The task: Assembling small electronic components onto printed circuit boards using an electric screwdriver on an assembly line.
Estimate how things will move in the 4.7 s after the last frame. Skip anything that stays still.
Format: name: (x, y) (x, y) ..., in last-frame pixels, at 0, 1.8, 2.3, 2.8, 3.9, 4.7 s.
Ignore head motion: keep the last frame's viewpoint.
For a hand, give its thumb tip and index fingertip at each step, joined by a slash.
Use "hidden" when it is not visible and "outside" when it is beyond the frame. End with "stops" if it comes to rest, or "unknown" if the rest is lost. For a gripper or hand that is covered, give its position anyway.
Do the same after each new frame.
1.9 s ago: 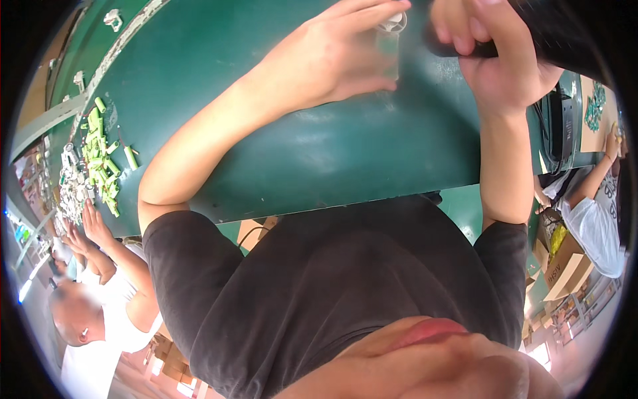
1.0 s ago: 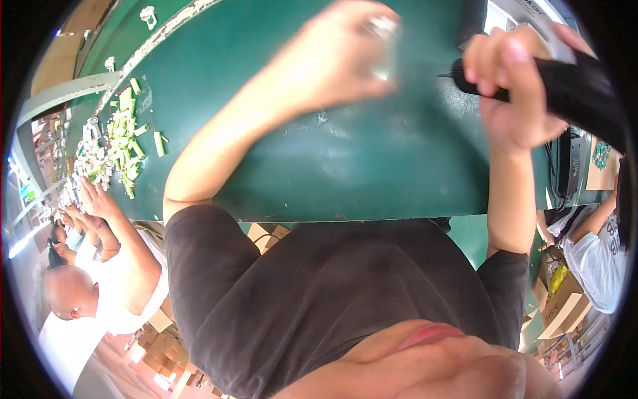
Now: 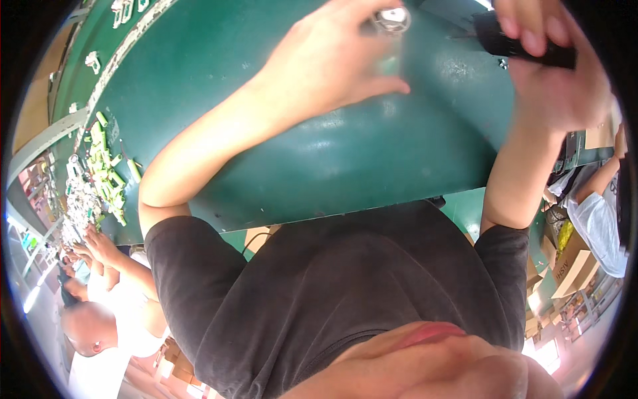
black electric screwdriver: hidden hidden hidden (515, 38) outside outside
clear housing with green circuit board: hidden hidden (373, 39) (384, 43) (391, 45) hidden
left hand: (393, 77)/(382, 47) outside (371, 72)/(372, 47) (381, 79)/(391, 57) (388, 82)/(397, 63) unknown

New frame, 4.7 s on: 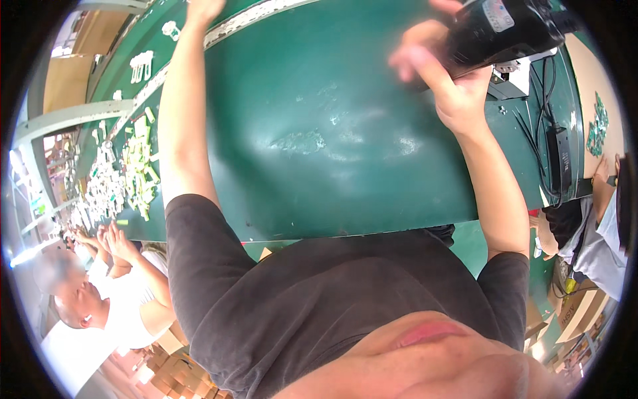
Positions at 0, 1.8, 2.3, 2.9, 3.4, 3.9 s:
black electric screwdriver: (493, 35) (528, 60) (513, 58) (502, 35) (570, 70) (558, 62)
clear housing with green circuit board: hidden (433, 84) (435, 84) (304, 5) hidden hidden
left hand: outside (427, 112)/(428, 96) (428, 112)/(430, 98) (326, 9)/outside outside (401, 100)/(428, 101)
right hand: (408, 43)/(425, 1) (537, 14)/(510, 6) (476, 33)/(500, 1) (421, 36)/outside (519, 38)/(526, 40) unknown

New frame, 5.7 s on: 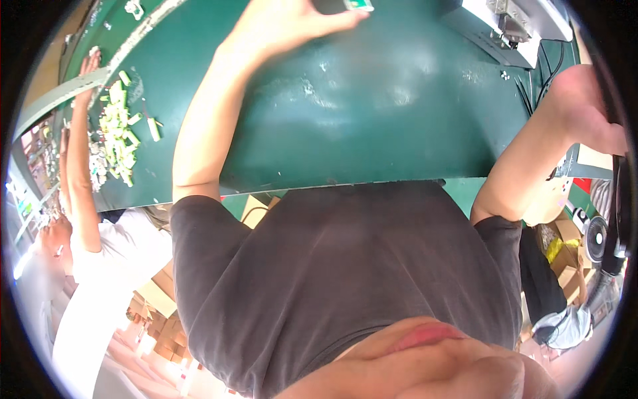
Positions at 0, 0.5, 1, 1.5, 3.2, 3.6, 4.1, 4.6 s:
black electric screwdriver: hidden hidden (530, 61) (484, 35) hidden (535, 57) (541, 54) (526, 32)

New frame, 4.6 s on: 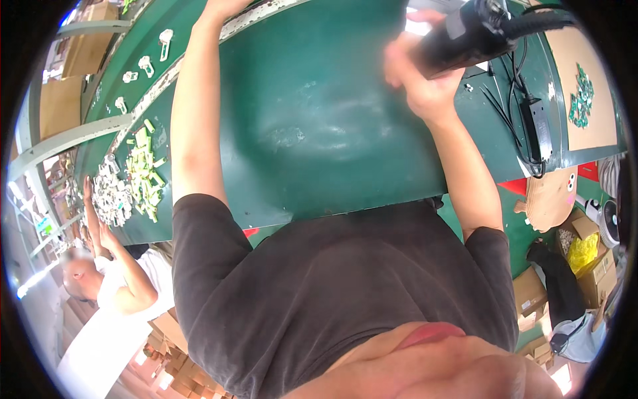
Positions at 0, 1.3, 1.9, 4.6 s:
black electric screwdriver: (461, 40) (444, 73) (480, 58) hidden
clear housing with green circuit board: hidden (388, 99) (356, 59) hidden
left hand: outside (389, 120)/(391, 99) (358, 79)/(360, 50) (376, 112)/(378, 99)
right hand: (391, 50)/(412, 15) (403, 60)/(432, 18) (409, 48)/(445, 20) (362, 38)/(363, 6)

